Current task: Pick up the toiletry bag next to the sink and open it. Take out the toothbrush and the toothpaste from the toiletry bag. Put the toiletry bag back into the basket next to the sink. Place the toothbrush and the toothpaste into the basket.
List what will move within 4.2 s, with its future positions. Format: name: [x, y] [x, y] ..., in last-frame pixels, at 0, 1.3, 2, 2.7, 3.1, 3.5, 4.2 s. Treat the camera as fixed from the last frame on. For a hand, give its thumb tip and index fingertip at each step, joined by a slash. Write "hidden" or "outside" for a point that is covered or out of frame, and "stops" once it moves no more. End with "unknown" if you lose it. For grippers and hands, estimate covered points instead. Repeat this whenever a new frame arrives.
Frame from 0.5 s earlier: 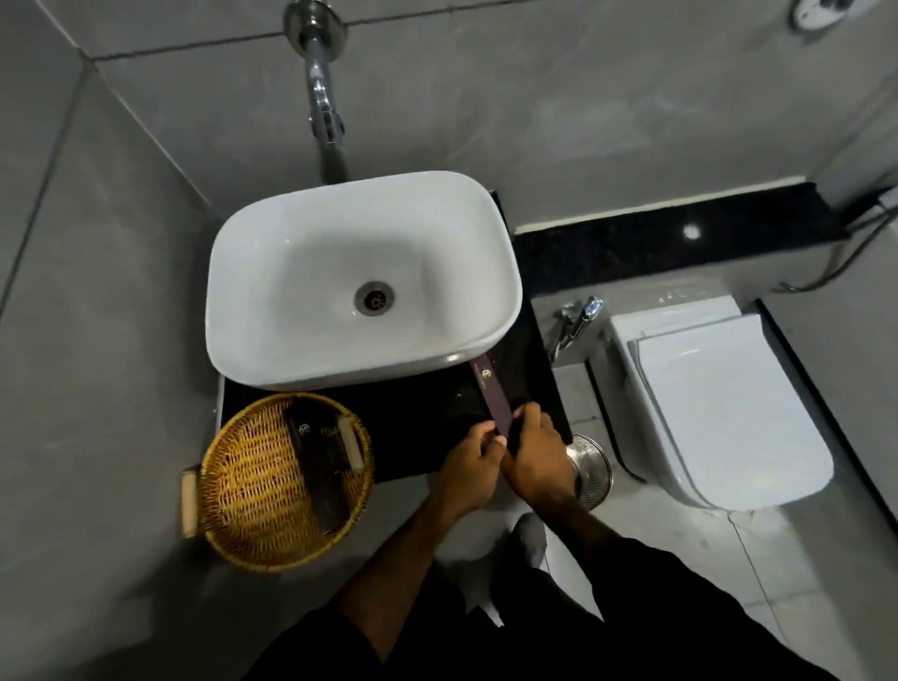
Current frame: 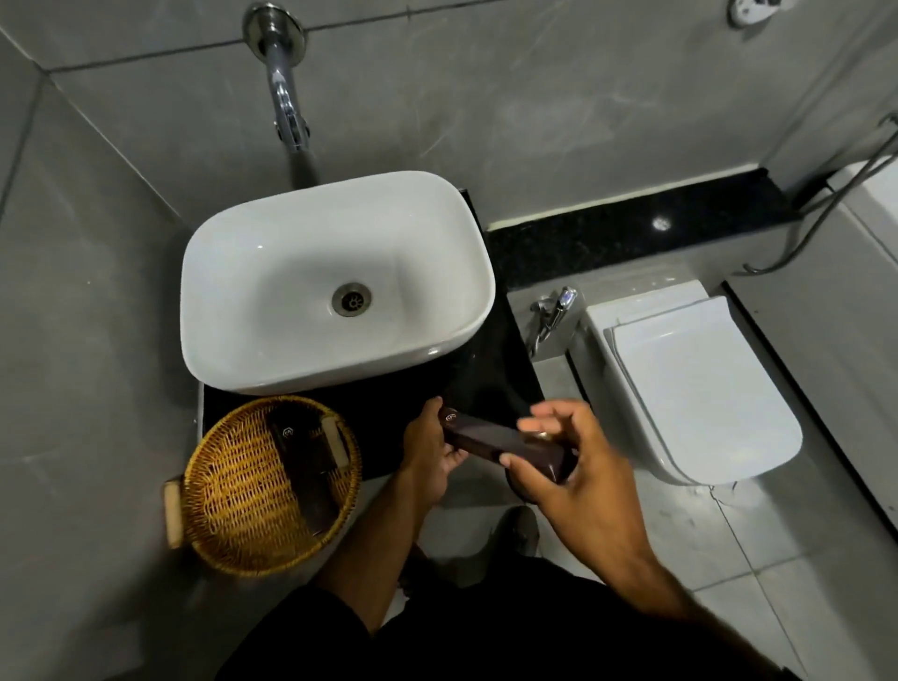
dark brown toiletry pack: [505, 444] [533, 506] [604, 441] hidden hidden hidden hidden
white toothbrush: hidden [501, 422] [500, 448] [473, 443] [369, 479] [278, 520] [272, 488]
small toothpaste tube: hidden [496, 446] [496, 461] [460, 467] [319, 489] [222, 524] [254, 480]
left hand: [444, 401]/[456, 411] [502, 429]/[510, 431] [499, 432]/[509, 441] [464, 399]/[462, 399] [306, 463]/[313, 446] [223, 493]/[234, 482] [247, 470]/[233, 468]
right hand: [500, 465]/[532, 413] [530, 526]/[534, 488] [610, 487]/[631, 467] [462, 450]/[457, 452] [348, 446]/[322, 469] [260, 496]/[255, 508] [273, 469]/[274, 463]

